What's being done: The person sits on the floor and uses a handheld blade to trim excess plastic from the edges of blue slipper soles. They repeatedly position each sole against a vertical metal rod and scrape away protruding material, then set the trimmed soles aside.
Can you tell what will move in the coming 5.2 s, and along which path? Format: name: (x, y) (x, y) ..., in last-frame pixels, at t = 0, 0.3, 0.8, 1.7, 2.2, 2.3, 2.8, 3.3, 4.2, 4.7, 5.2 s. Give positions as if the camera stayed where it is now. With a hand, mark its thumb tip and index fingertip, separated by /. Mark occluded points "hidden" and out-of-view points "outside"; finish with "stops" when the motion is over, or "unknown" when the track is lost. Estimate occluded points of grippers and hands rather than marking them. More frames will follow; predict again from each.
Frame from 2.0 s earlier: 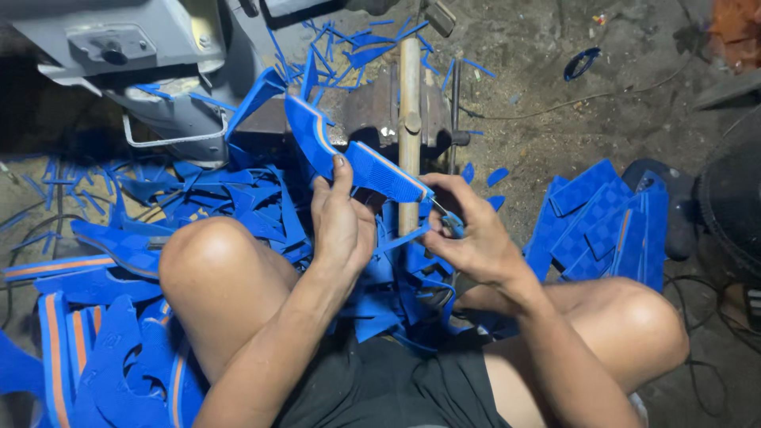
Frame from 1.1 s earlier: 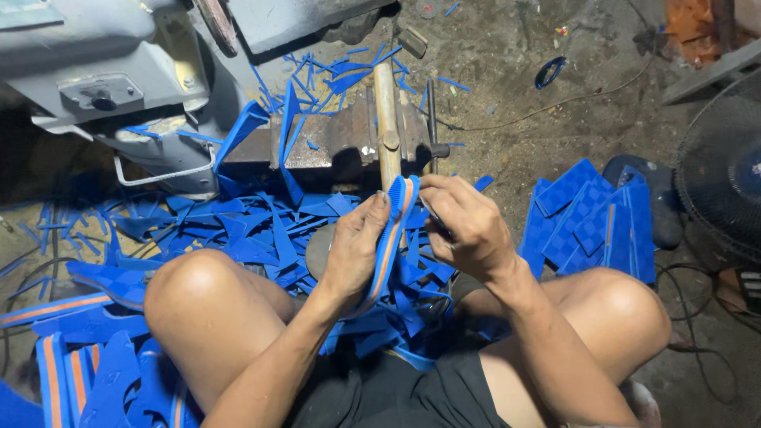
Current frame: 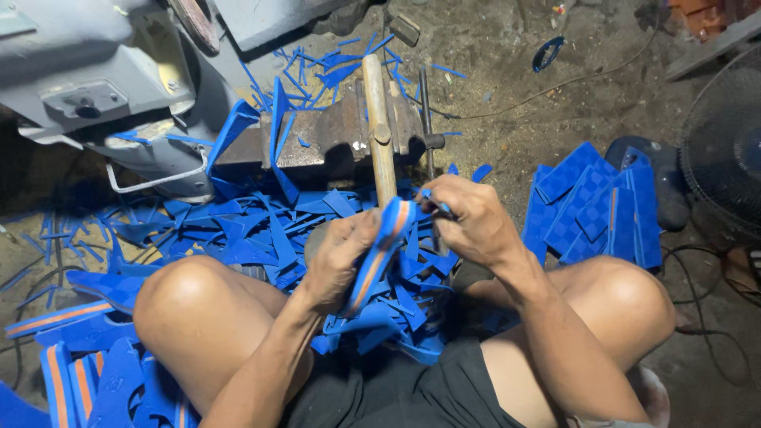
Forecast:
blue-handled trimming knife: (440, 207) (465, 193) (501, 174) (430, 177) (490, 158) (524, 163) (647, 212) (683, 231) (580, 193) (469, 181) (414, 194)
curved blue sole with orange stripe: (378, 256) (375, 256) (372, 228) outside (63, 317) (337, 242) (506, 208) (531, 181) hidden hidden hidden
checkered blue sole with orange stripe: hidden hidden hidden hidden hidden hidden hidden hidden (551, 143) (413, 159) (339, 160)
left hand: (374, 215)/(394, 238) (377, 208)/(403, 218) (361, 221)/(395, 212) outside (202, 343)/(160, 308) (362, 282)/(362, 255) (472, 200)/(458, 175) (537, 249)/(513, 232) (538, 249)/(514, 215) (386, 136)/(405, 139) (303, 140)/(347, 154)
right hand: (438, 206)/(423, 197) (434, 203)/(422, 178) (495, 143)/(481, 148) (404, 163)/(411, 172) (458, 158)/(463, 177) (492, 169)/(521, 180) (610, 192)/(617, 210) (649, 210)/(644, 223) (558, 176)/(548, 185) (442, 180)/(441, 179) (393, 191)/(411, 182)

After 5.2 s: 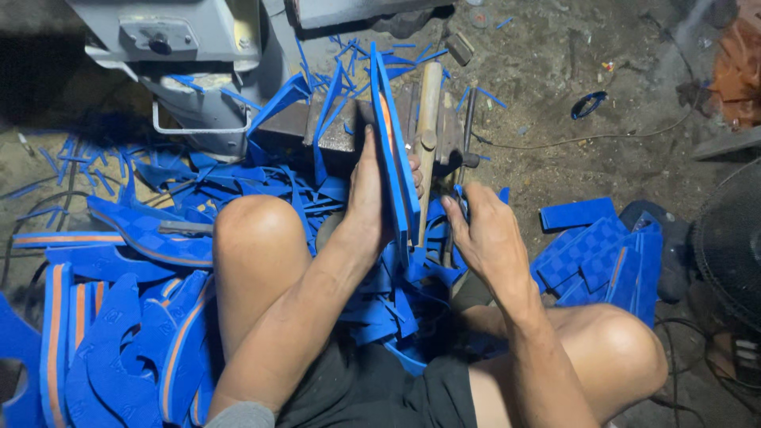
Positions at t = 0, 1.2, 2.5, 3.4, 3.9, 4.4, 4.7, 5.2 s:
blue-handled trimming knife: (461, 204) (564, 216) (508, 226) (459, 235) (432, 252) (465, 229) (474, 228) (481, 227)
checkered blue sole with orange stripe: (394, 155) (448, 175) (418, 161) (434, 181) (392, 155) (401, 160) (402, 165) (407, 173)
left hand: (365, 127)/(402, 151) (431, 195)/(429, 162) (375, 126)/(411, 144) (416, 143)/(445, 159) (347, 121)/(385, 134) (356, 128)/(391, 135) (355, 134)/(365, 150) (372, 135)/(386, 146)
right hand: (442, 197)/(461, 193) (582, 207)/(545, 206) (478, 219)/(470, 192) (434, 239)/(434, 223) (434, 253)/(427, 224) (436, 231)/(430, 217) (445, 225)/(440, 222) (437, 238)/(439, 233)

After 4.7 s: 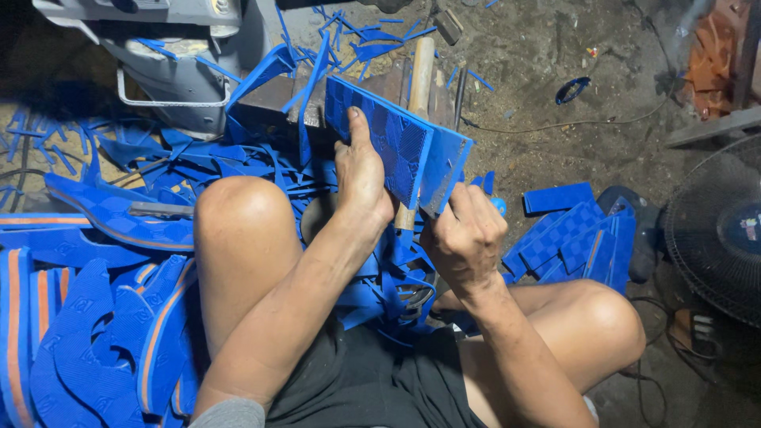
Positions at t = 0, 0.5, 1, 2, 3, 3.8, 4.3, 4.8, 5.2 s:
blue-handled trimming knife: (473, 210) (480, 209) hidden hidden hidden hidden hidden hidden (497, 144)
checkered blue sole with orange stripe: (396, 145) (401, 153) (411, 150) (445, 189) (410, 217) (408, 198) (408, 199) (420, 203) (420, 217)
left hand: (348, 111)/(356, 129) (366, 112)/(379, 125) (382, 116)/(405, 131) (424, 158)/(443, 165) (398, 184)/(413, 193) (395, 166)/(411, 175) (395, 165)/(405, 173) (404, 178)/(414, 191) (415, 189)/(426, 212)
right hand: (443, 207)/(439, 204) (434, 220)/(438, 215) (427, 226)/(438, 220) (452, 194)/(465, 192) (436, 210)/(427, 191) (436, 188)/(425, 175) (424, 154)/(433, 148) (456, 129)/(464, 132) (472, 154)/(468, 153)

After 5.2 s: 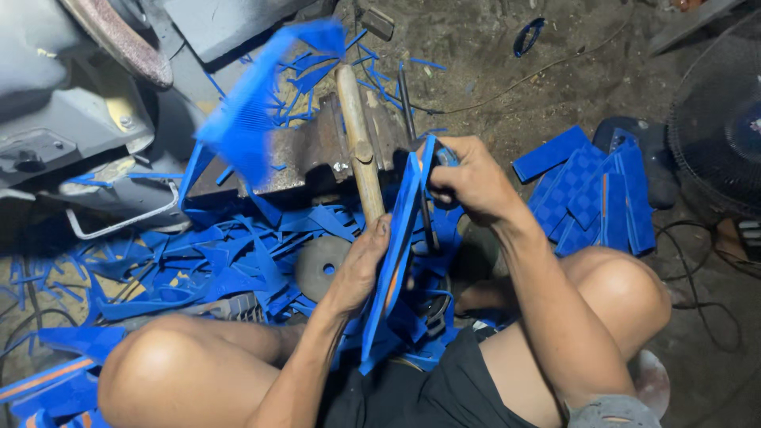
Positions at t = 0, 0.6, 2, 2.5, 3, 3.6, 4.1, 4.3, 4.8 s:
blue-handled trimming knife: (444, 156) (441, 222) (456, 220) (480, 189) (400, 253) (398, 248) (426, 219) (438, 208) hidden
checkered blue sole with orange stripe: (397, 250) (398, 263) (337, 276) (333, 222) (322, 173) (334, 184) (340, 179) (346, 181) (349, 184)
left hand: (381, 225)/(403, 240) (385, 226)/(401, 245) (338, 240)/(376, 246) (366, 208)/(387, 190) (279, 166)/(317, 150) (289, 174)/(316, 169) (301, 174)/(325, 163) (304, 173)/(328, 165) (313, 174)/(340, 160)
right hand: (422, 175)/(418, 175) (439, 224)/(440, 213) (439, 221)/(424, 219) (468, 159)/(457, 161) (390, 244)/(378, 213) (402, 237)/(384, 213) (404, 250)/(400, 237) (402, 240)/(398, 234) (387, 267)/(391, 258)

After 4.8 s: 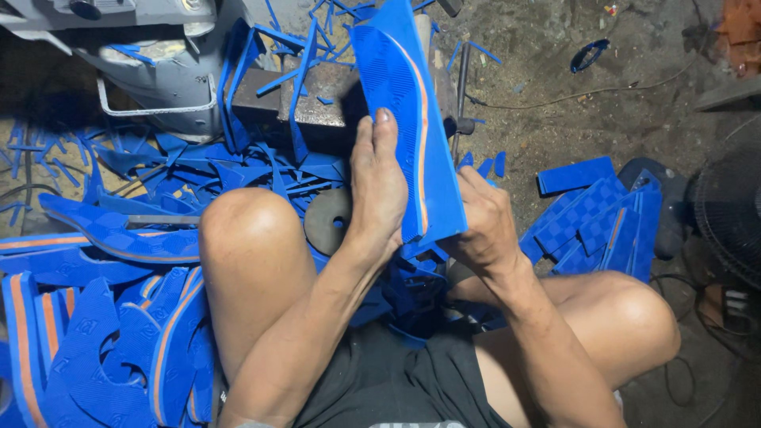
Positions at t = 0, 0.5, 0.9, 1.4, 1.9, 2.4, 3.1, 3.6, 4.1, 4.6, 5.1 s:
blue-handled trimming knife: hidden hidden hidden hidden hidden hidden hidden (518, 94) (516, 181) (466, 215) (479, 169)
checkered blue sole with orange stripe: (408, 131) (430, 161) (437, 181) (418, 186) (418, 183) (413, 179) (403, 167) (428, 136) (460, 114) (408, 154) (409, 168)
left hand: (379, 108)/(403, 106) (408, 139)/(430, 145) (419, 162)/(441, 161) (401, 159)/(424, 176) (399, 157)/(409, 162) (392, 162)/(403, 176) (383, 154)/(391, 168) (416, 171)/(399, 132) (391, 145)/(404, 145) (393, 144)/(409, 163) (381, 178)/(399, 194)
right hand: (421, 225)/(431, 215) (443, 188)/(453, 180) (448, 177)/(461, 171) (444, 182)/(450, 171) (447, 153)/(443, 141) (428, 121)/(442, 117) (428, 122)/(440, 119) (495, 98)/(478, 97) (515, 144)/(517, 140) (457, 212)/(482, 204) (469, 167)/(485, 164)

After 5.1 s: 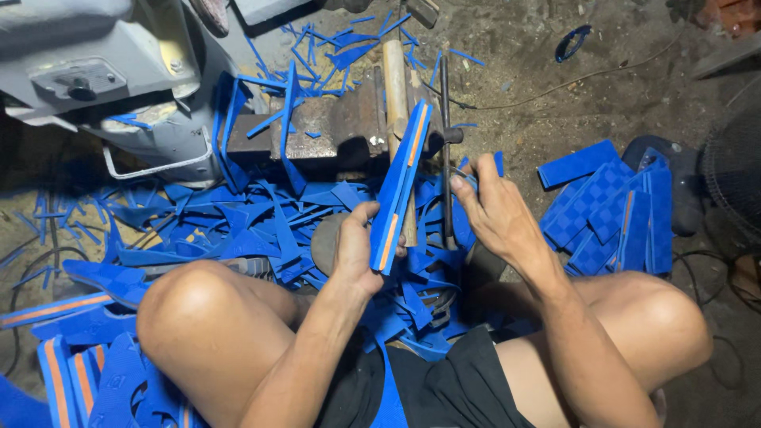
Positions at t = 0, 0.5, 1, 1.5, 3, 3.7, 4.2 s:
blue-handled trimming knife: (467, 182) (431, 156) (421, 151) (422, 153) (450, 257) (467, 273) (485, 284)
checkered blue sole with orange stripe: (401, 188) (401, 174) (399, 171) (401, 174) (430, 162) (459, 169) (464, 158)
left hand: (375, 202)/(395, 214) (373, 189)/(384, 194) (373, 191)/(384, 199) (372, 189)/(389, 196) (383, 183)/(401, 187) (397, 187)/(412, 182) (384, 174)/(391, 164)
right hand: (457, 181)/(473, 176) (434, 158)/(434, 153) (420, 155)/(421, 149) (420, 159)/(423, 152) (416, 205)/(416, 220) (428, 223)/(428, 244) (436, 238)/(442, 260)

